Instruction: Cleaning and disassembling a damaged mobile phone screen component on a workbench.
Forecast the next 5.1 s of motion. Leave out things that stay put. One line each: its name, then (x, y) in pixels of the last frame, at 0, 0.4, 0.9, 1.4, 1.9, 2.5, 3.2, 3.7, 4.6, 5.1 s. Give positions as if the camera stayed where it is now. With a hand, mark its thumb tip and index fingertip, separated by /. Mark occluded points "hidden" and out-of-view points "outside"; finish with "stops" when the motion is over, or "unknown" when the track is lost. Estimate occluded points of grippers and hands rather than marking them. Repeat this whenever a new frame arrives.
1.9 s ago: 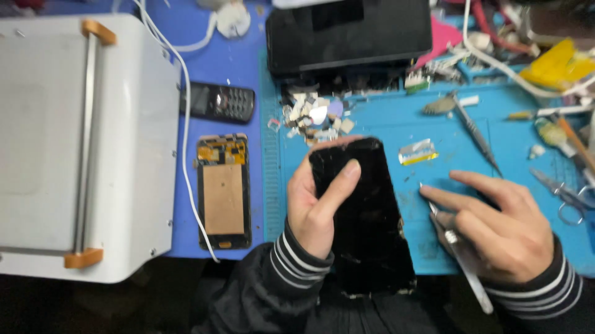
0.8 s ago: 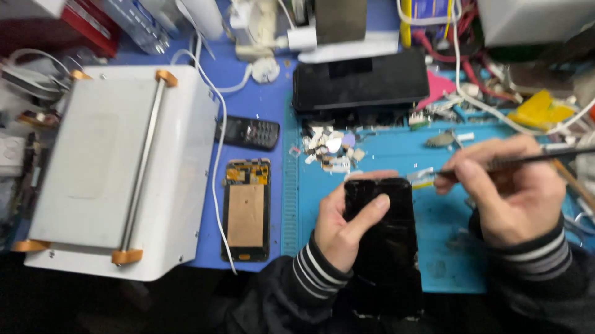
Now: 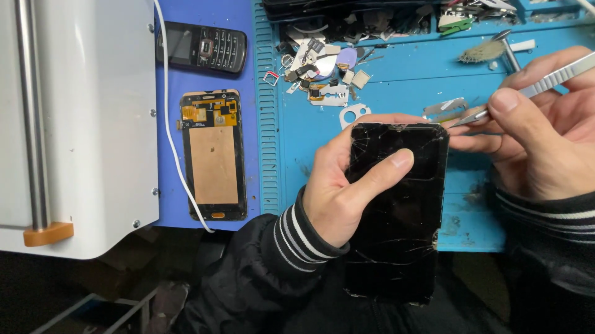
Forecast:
metal scalpel: (535, 89) (532, 89) (533, 88) (534, 87) (536, 88) (533, 97) (535, 97) (537, 97) (527, 81) (522, 72)
right hand: (506, 96)/(522, 74) (504, 96)/(520, 71) (503, 97)/(518, 76) (500, 96)/(515, 80) (502, 103)/(519, 81) (497, 98)/(517, 87) (500, 100)/(523, 83) (504, 98)/(526, 83) (486, 104)/(503, 63) (477, 110)/(499, 70)

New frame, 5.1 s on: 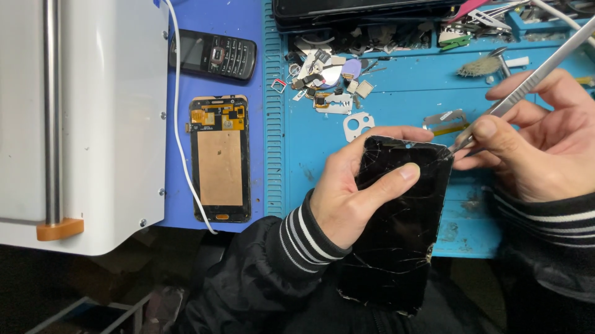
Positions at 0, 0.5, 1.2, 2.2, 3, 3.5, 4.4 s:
cracked black phone screen: (394, 224) (392, 222) (393, 202) (403, 209) (401, 212) (397, 210) (380, 198)
metal scalpel: (522, 91) (520, 95) (545, 125) (465, 155) (459, 172) (479, 158) (438, 155)
left hand: (411, 174)/(424, 138) (410, 173)/(422, 137) (399, 158)/(401, 113) (415, 168)/(425, 116) (414, 169)/(427, 114) (405, 160)/(410, 102) (365, 137)/(364, 91)
right hand: (479, 125)/(501, 88) (476, 122)/(507, 95) (516, 116)/(534, 99) (453, 150)/(453, 123) (443, 149)/(454, 131) (461, 126)/(478, 121) (418, 159)/(440, 133)

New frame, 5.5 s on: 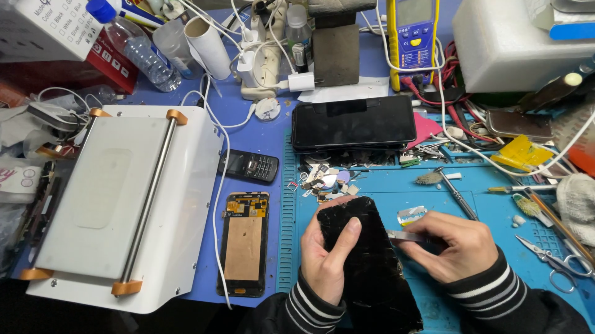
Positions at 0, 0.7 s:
metal scalpel: (412, 238) (452, 207)
left hand: (357, 225)/(354, 200) (369, 232)/(374, 211)
right hand: (404, 247)/(407, 235) (435, 217)/(436, 212)

